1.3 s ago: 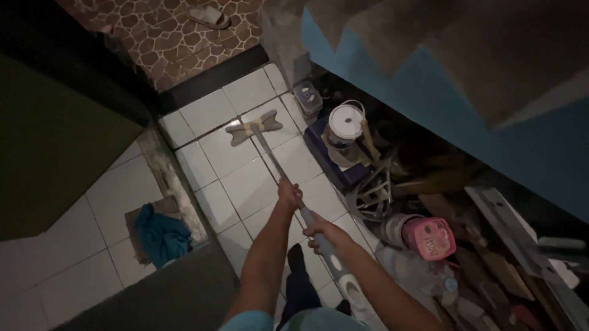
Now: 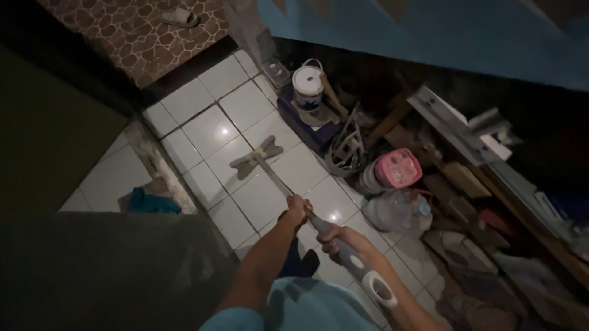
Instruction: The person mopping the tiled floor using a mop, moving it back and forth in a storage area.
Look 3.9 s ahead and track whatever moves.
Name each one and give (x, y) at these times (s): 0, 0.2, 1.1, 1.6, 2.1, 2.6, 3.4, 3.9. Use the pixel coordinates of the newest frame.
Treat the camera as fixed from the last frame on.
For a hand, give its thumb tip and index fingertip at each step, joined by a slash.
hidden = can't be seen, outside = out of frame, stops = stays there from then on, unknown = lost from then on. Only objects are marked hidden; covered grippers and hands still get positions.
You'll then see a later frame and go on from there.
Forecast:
gray butterfly-head mop: (298, 204) (301, 214) (259, 145) (243, 124) (249, 138) (278, 177) (286, 184) (260, 134)
left hand: (296, 198)/(301, 199) (298, 203)/(305, 206) (260, 141)/(266, 144) (243, 123)/(249, 124) (248, 132)/(256, 139) (281, 167)/(284, 172) (286, 175)/(289, 175) (261, 134)/(266, 135)
right hand: (325, 238)/(316, 226) (327, 249)/(320, 242) (261, 161)/(263, 152) (243, 143)/(249, 136) (257, 159)/(257, 151) (296, 198)/(294, 202) (307, 208)/(307, 210) (266, 144)/(265, 142)

